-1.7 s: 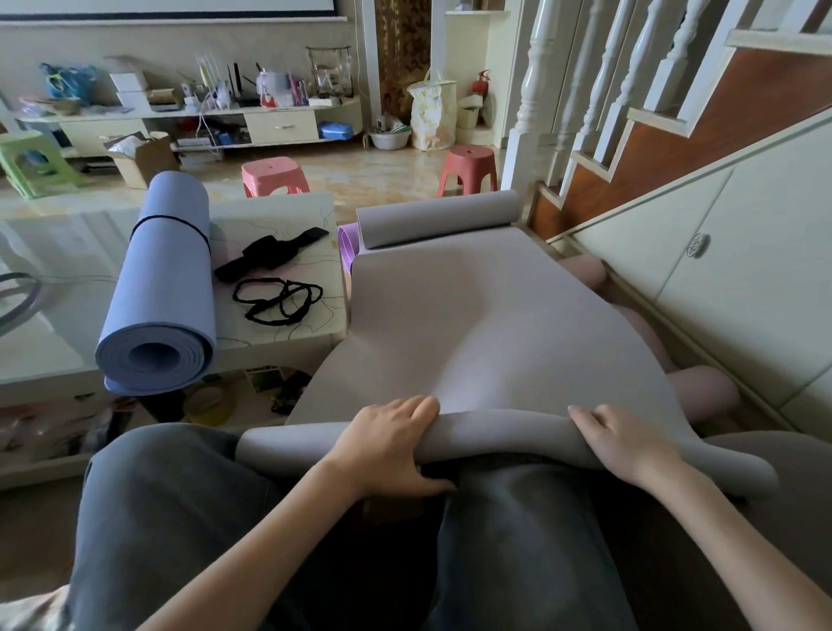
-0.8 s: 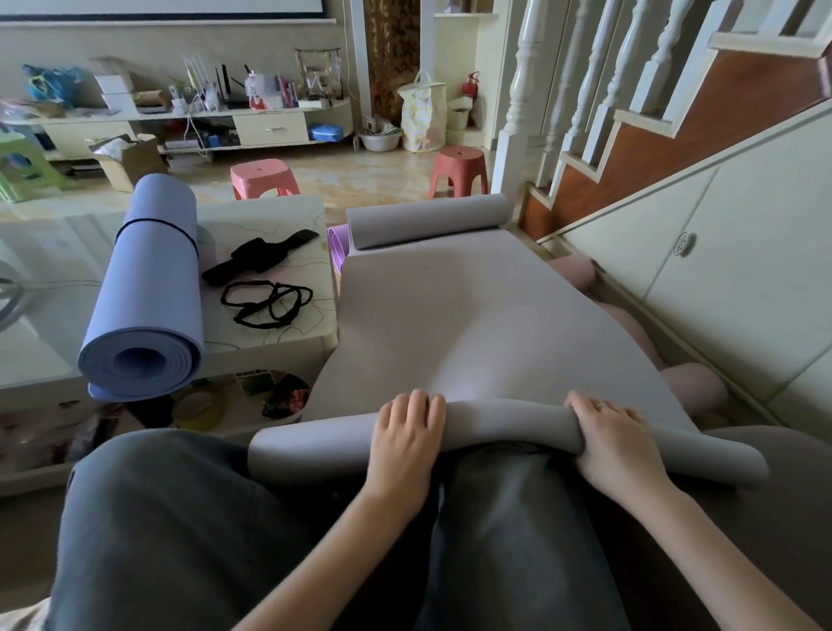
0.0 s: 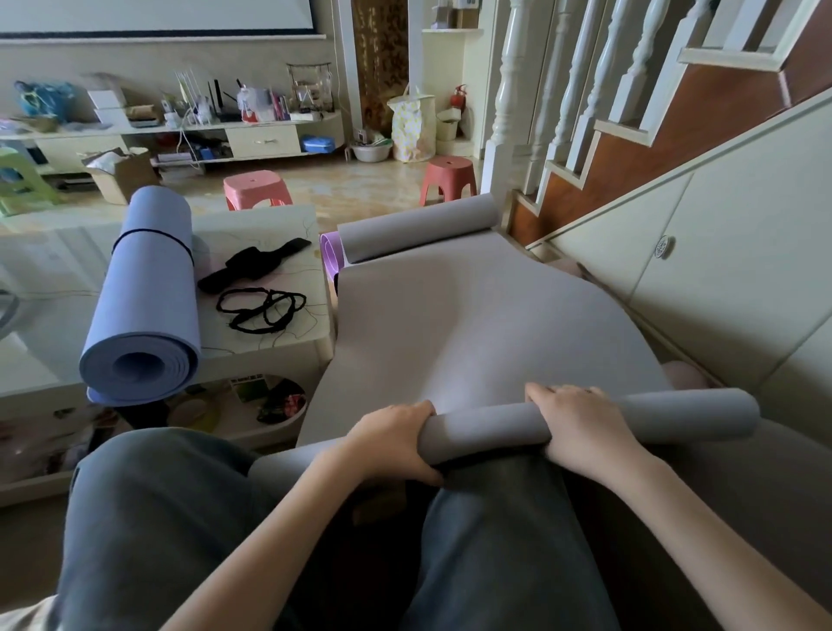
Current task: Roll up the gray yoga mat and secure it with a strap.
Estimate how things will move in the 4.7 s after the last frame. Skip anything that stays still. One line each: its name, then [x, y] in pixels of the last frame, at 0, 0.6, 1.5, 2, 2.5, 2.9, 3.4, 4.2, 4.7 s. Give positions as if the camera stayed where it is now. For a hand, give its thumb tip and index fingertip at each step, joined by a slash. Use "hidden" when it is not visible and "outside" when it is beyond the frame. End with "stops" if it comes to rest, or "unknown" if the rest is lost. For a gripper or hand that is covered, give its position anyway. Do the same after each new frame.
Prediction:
left hand: [444, 475]/[429, 429] [417, 421]/[398, 448] [396, 476]/[418, 443] [425, 445]/[430, 404] [417, 450]/[431, 394] [427, 444]/[437, 402] [435, 476]/[438, 426] [414, 428]/[439, 377] [420, 404]/[440, 371]
right hand: [546, 428]/[531, 401] [541, 426]/[532, 400] [559, 471]/[553, 434] [547, 456]/[544, 427] [544, 425]/[535, 393] [545, 455]/[546, 421] [587, 450]/[543, 401] [577, 430]/[555, 386] [542, 428]/[547, 394]

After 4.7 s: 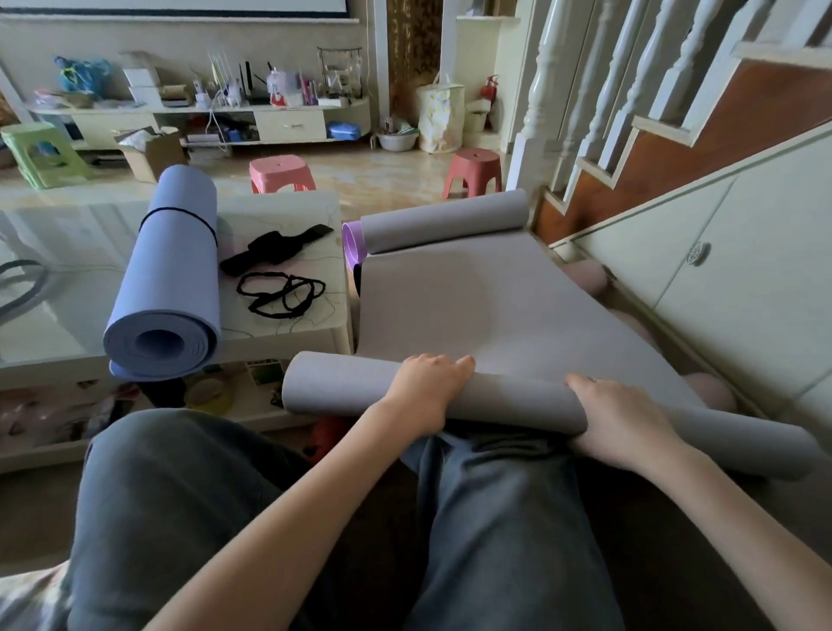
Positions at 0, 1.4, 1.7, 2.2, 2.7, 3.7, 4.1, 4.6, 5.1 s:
gray yoga mat: [507, 354] [530, 412] [524, 415] [523, 420] [514, 400] [512, 368] [511, 360] [506, 359] [520, 372]
left hand: [436, 401]/[458, 369] [481, 501]/[436, 469] [433, 438]/[368, 453] [451, 452]/[423, 444] [450, 508]/[448, 442] [474, 447]/[476, 365] [478, 422]/[474, 361] [518, 422]/[485, 389] [537, 453]/[506, 379]
right hand: [562, 434]/[569, 400] [555, 446]/[565, 456] [556, 427]/[572, 463] [564, 422]/[607, 449] [556, 426]/[572, 432] [544, 361]/[566, 391] [551, 381]/[559, 363] [510, 358]/[541, 367] [627, 328]/[669, 346]

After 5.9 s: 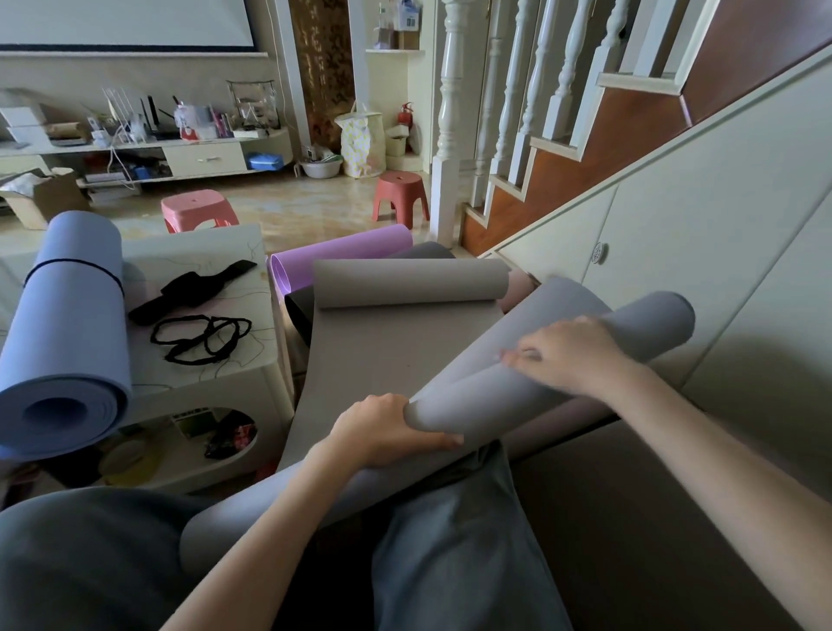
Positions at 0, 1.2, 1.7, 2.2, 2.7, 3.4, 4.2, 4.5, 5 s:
gray yoga mat: [449, 384] [446, 398] [442, 393] [440, 400] [441, 409] [447, 403] [443, 381] [437, 377] [440, 372]
left hand: [461, 442]/[410, 431] [431, 484]/[407, 445] [410, 500]/[393, 437] [430, 475]/[390, 417] [437, 495]/[403, 463] [420, 490]/[420, 434] [428, 458]/[428, 387] [434, 445]/[414, 390] [419, 435]/[417, 359]
right hand: [497, 346]/[539, 368] [453, 375]/[481, 378] [424, 406]/[466, 414] [439, 376]/[477, 401] [425, 425]/[459, 429] [454, 437]/[478, 440] [458, 392]/[479, 409] [447, 370]/[464, 377] [470, 426]/[457, 364]

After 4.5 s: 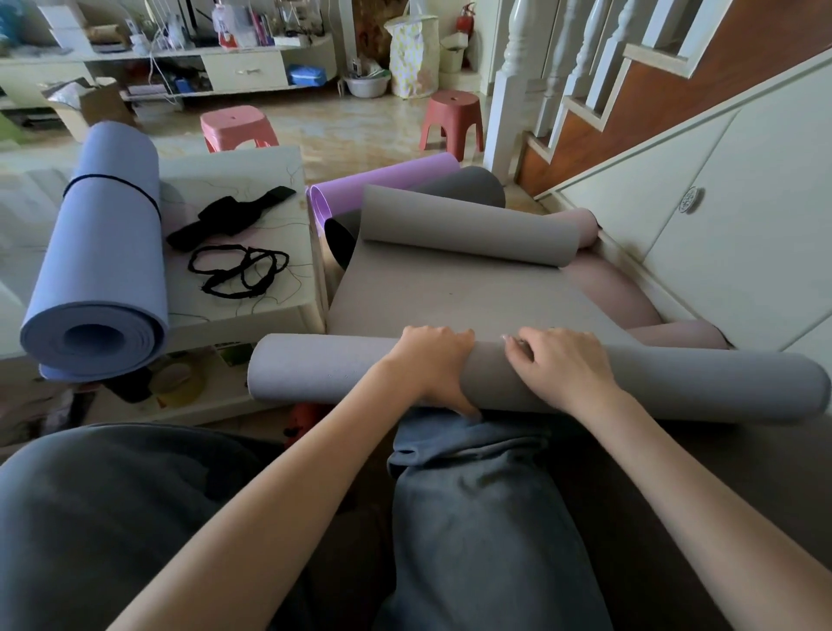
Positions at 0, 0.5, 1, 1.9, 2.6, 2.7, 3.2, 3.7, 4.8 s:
gray yoga mat: [491, 338] [493, 331] [515, 364] [508, 396] [503, 368] [503, 365] [495, 349] [487, 330] [497, 342]
left hand: [481, 413]/[462, 349] [464, 399]/[468, 314] [452, 444]/[467, 382] [489, 441]/[450, 420] [479, 445]/[465, 362] [478, 438]/[465, 357] [479, 392]/[458, 351] [444, 401]/[436, 324] [438, 401]/[448, 325]
right hand: [505, 331]/[521, 340] [522, 394]/[514, 324] [545, 464]/[527, 385] [550, 457]/[533, 395] [530, 343]/[538, 364] [532, 339]/[538, 362] [496, 358]/[541, 361] [468, 303]/[507, 317] [513, 395]/[524, 349]

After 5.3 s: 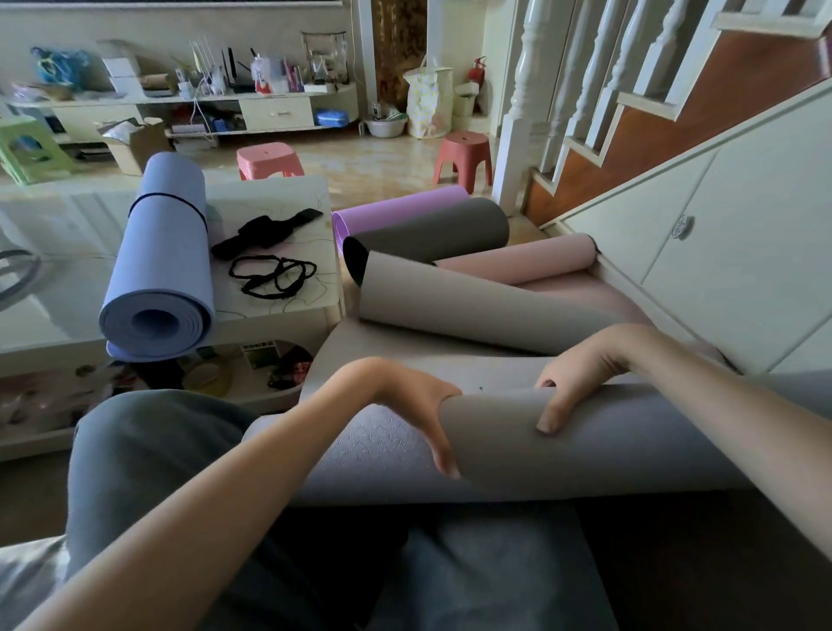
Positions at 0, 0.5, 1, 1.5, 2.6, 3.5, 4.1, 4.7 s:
gray yoga mat: [514, 410] [503, 398] [508, 376] [501, 364] [491, 340] [520, 398] [505, 377] [498, 356]
left hand: [450, 464]/[463, 421] [464, 413]/[453, 382] [475, 357]/[478, 347] [475, 393]/[457, 357] [454, 389]/[459, 298] [461, 440]/[483, 374] [463, 336]/[448, 341] [482, 397]/[483, 331]
right hand: [543, 446]/[542, 432] [523, 398]/[530, 393] [540, 315]/[539, 322] [479, 343]/[500, 342] [492, 391]/[490, 305] [549, 431]/[528, 388] [519, 333]/[515, 333] [509, 318]/[513, 321]

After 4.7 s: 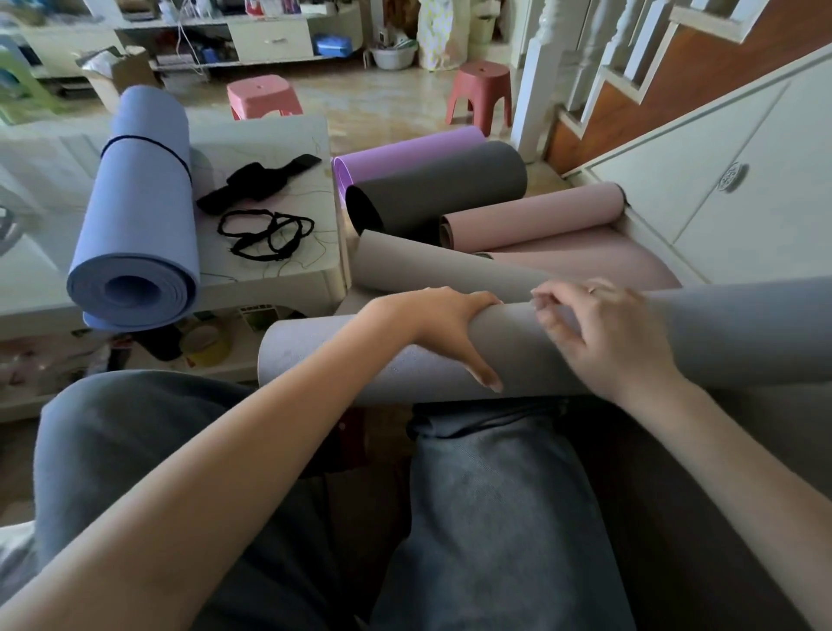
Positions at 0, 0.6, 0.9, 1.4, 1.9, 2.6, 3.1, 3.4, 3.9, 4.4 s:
gray yoga mat: [520, 338] [522, 326] [536, 336] [537, 387] [535, 347] [528, 327] [546, 343] [548, 421] [541, 379] [528, 352]
left hand: [501, 387]/[503, 306] [456, 374]/[495, 268] [470, 388]/[502, 274] [486, 410]/[503, 358] [474, 287]/[476, 302] [465, 380]/[503, 277] [459, 381]/[479, 303] [467, 448]/[473, 390] [474, 306]/[480, 308] [482, 267]/[467, 273]
right hand: [538, 297]/[540, 297] [534, 389]/[524, 288] [562, 389]/[529, 305] [593, 419]/[538, 366] [572, 275]/[562, 269] [490, 385]/[510, 278] [502, 392]/[499, 295] [541, 453]/[521, 403] [537, 323]/[539, 276] [532, 263]/[525, 218]

